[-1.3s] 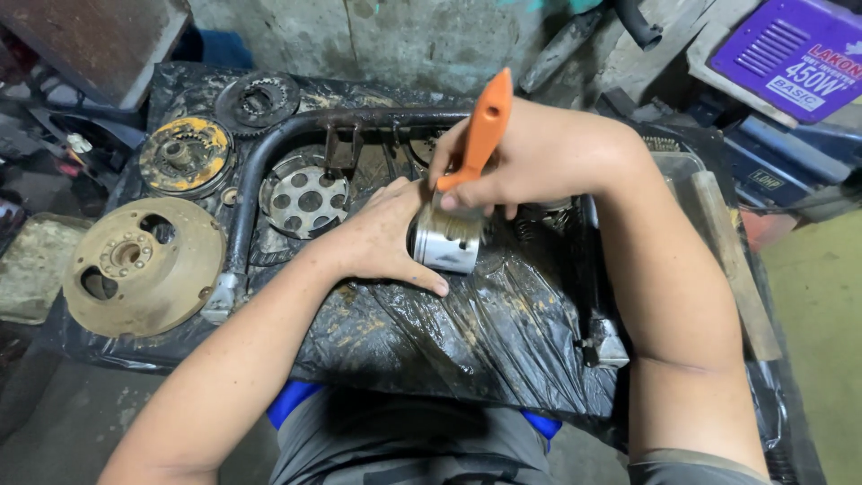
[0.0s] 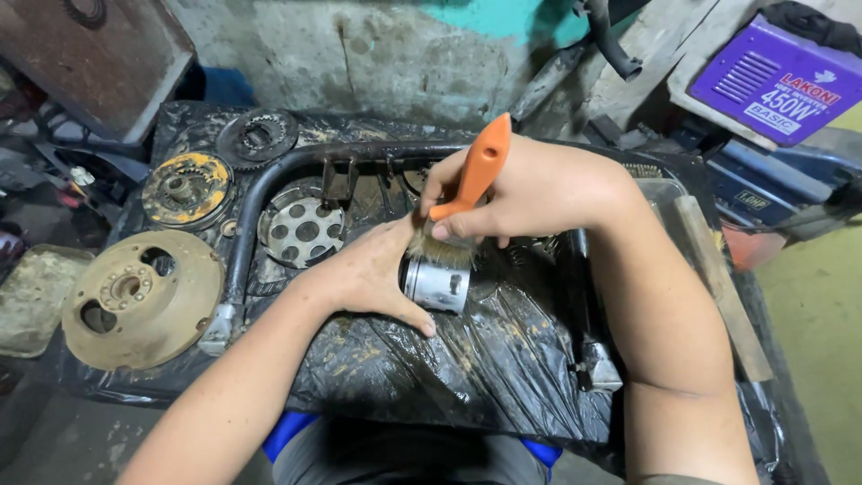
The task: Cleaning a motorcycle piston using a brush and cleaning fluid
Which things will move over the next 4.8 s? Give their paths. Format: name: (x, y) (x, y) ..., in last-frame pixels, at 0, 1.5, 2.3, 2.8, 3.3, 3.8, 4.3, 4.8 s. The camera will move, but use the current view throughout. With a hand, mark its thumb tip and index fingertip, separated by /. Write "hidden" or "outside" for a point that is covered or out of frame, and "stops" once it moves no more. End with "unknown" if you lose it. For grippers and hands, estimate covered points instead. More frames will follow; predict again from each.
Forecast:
orange-handled paintbrush: (470, 191) (461, 163) (496, 203) (492, 222) (479, 246) (477, 237) (509, 198) (506, 189)
left hand: (432, 334)/(446, 221) (440, 327)/(434, 220) (436, 329)/(452, 203) (442, 332)/(460, 219) (437, 322)/(464, 201) (437, 312)/(466, 195) (436, 310)/(462, 190) (444, 328)/(460, 192)
right hand: (433, 236)/(432, 231) (438, 194)/(431, 175) (456, 212)/(465, 213) (461, 236)/(452, 239) (448, 266)/(450, 257) (452, 252)/(446, 244) (488, 203)/(482, 200) (491, 193)/(476, 191)

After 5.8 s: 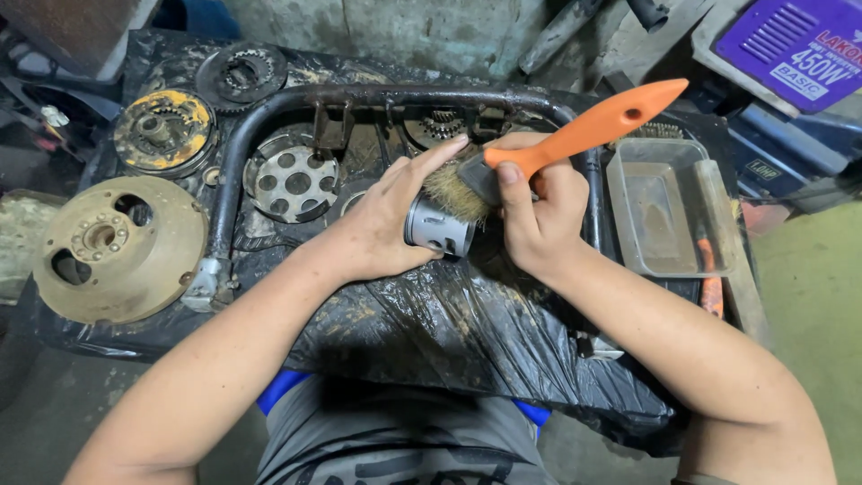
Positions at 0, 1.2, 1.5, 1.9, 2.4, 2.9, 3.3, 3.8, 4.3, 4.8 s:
orange-handled paintbrush: (541, 154) (522, 163) (534, 148) (539, 145) (500, 164) (498, 157) (508, 152) (521, 147) (506, 166) (495, 154)
left hand: (436, 252)/(466, 132) (439, 262)/(462, 128) (445, 271)/(455, 113) (446, 283)/(456, 135) (442, 277)/(465, 129) (455, 282)/(453, 130) (444, 281)/(453, 129) (450, 293)/(453, 128) (441, 270)/(459, 128) (432, 273)/(458, 139)
right hand: (513, 161)/(497, 149) (480, 173)/(471, 168) (499, 149)/(497, 153) (507, 155)/(497, 149) (459, 181)/(457, 172) (454, 168)/(470, 163) (468, 159)/(475, 154) (496, 155)/(481, 144) (473, 178)/(463, 172) (467, 168)/(463, 163)

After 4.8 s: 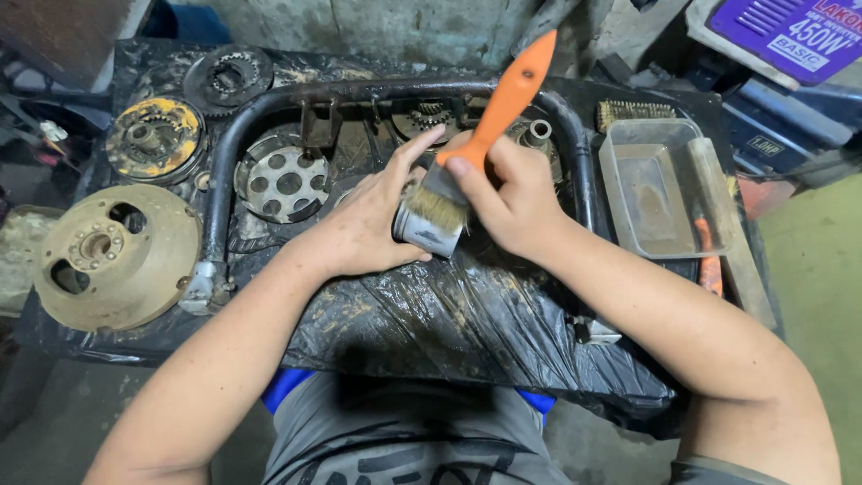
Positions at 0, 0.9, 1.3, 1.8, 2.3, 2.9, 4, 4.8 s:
orange-handled paintbrush: (478, 143) (503, 142) (514, 137) (492, 135) (499, 139) (513, 150) (485, 171) (519, 156)
left hand: (425, 266)/(441, 130) (443, 279)/(427, 122) (435, 277)/(429, 201) (443, 283)/(428, 145) (438, 271)/(423, 197) (439, 261)/(425, 194) (445, 280)/(445, 140) (447, 287)/(440, 132)
right hand: (451, 158)/(447, 154) (474, 148)/(469, 143) (489, 142)/(481, 139) (474, 144)/(459, 142) (477, 156)/(474, 139) (467, 159)/(477, 155) (459, 153)/(449, 168) (488, 132)/(476, 150)

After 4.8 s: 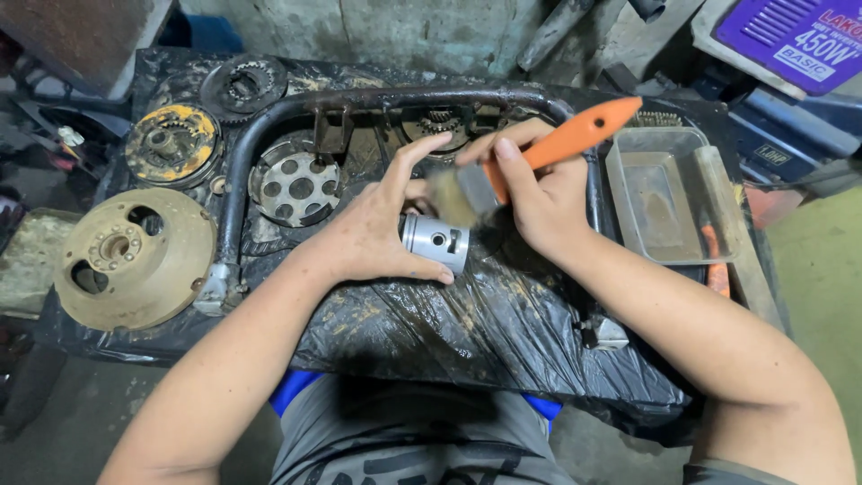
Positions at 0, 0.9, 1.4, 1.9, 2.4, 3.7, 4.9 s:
silver metal piston: (436, 242) (436, 238) (433, 228) (439, 236) (430, 233) (431, 222) (440, 227)
orange-handled paintbrush: (525, 162) (524, 150) (515, 163) (516, 162) (514, 171) (512, 172) (545, 141)
left hand: (453, 289)/(448, 138) (452, 276)/(444, 139) (456, 266)/(441, 139) (454, 283)/(459, 151) (448, 275)/(435, 216) (460, 267)/(449, 166) (445, 267)/(440, 166)
right hand: (496, 137)/(483, 155) (506, 123)/(486, 140) (489, 131)/(470, 148) (510, 120)/(484, 152) (501, 124)/(474, 163) (498, 138)/(477, 163) (544, 110)/(517, 122)

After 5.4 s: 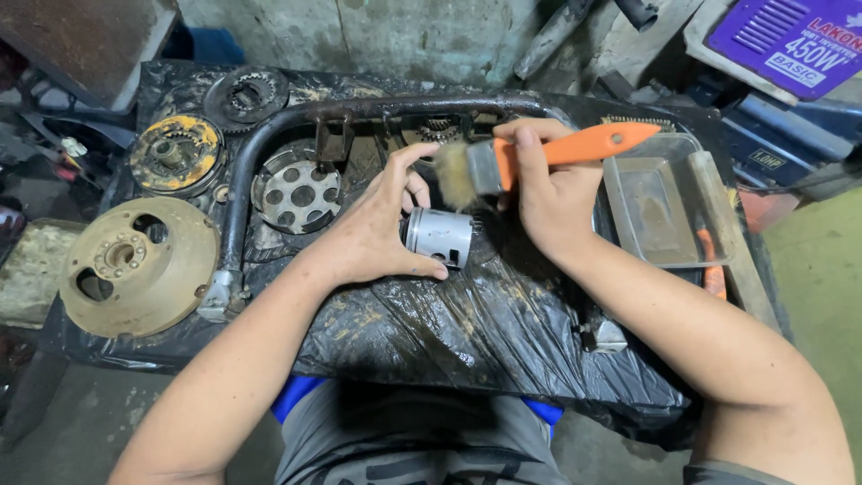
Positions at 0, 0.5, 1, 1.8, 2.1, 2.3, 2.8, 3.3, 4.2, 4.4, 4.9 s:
orange-handled paintbrush: (536, 158) (537, 160) (540, 160) (509, 172) (515, 173) (526, 163) (524, 170) (522, 177) (522, 183) (538, 159) (540, 161)
left hand: (445, 279)/(433, 149) (453, 274)/(438, 160) (447, 278)/(442, 160) (455, 277)/(447, 151) (449, 286)/(442, 146) (446, 290)/(441, 151) (455, 293)/(448, 159) (451, 280)/(459, 131) (440, 275)/(435, 207) (433, 263)/(435, 192) (449, 271)/(440, 198)
right hand: (506, 143)/(488, 142) (525, 138)/(497, 151) (545, 128)/(512, 145) (500, 139)/(473, 161) (502, 144)/(479, 157) (503, 137)/(489, 146) (522, 138)/(493, 154) (521, 147)/(490, 163) (512, 161)/(482, 171) (529, 132)/(502, 142) (524, 136)/(501, 140)

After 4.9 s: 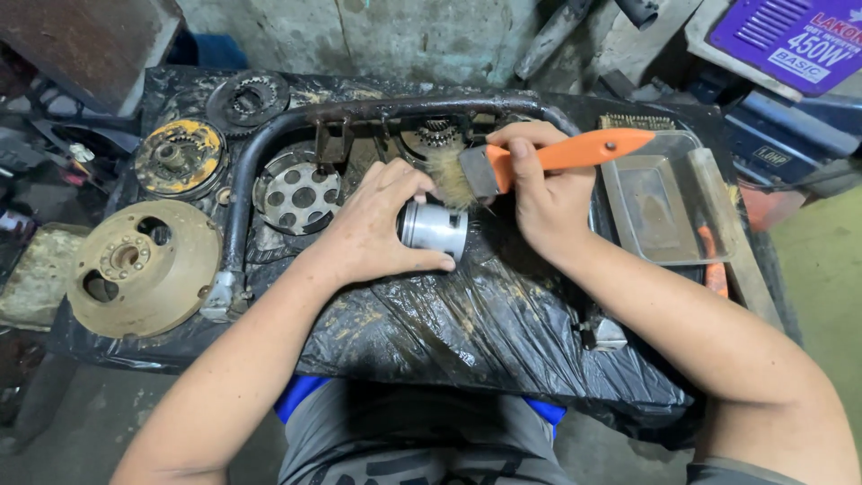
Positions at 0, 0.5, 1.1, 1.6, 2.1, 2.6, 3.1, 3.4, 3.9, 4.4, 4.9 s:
silver metal piston: (435, 230) (434, 238) (434, 234) (434, 233) (426, 239) (427, 238) (436, 211) stops
orange-handled paintbrush: (536, 160) (532, 155) (513, 173) (519, 169) (505, 187) (505, 190) (524, 160) (507, 175) (508, 175) (506, 184) (517, 175)
left hand: (447, 272)/(438, 199) (454, 284)/(435, 149) (454, 286)/(433, 146) (451, 273)/(437, 147) (451, 280)/(445, 158) (450, 287)/(449, 158) (447, 257)/(438, 147) (441, 262)/(443, 154) (447, 256)/(440, 148) (437, 251)/(442, 146) (440, 252)/(440, 149)
right hand: (519, 136)/(497, 140) (524, 130)/(497, 146) (503, 144)/(473, 161) (512, 136)/(479, 157) (497, 152)/(473, 174) (488, 158)/(464, 181) (517, 133)/(486, 145) (486, 150)/(465, 164) (489, 149)/(471, 170) (486, 160)/(470, 176) (501, 147)/(479, 169)

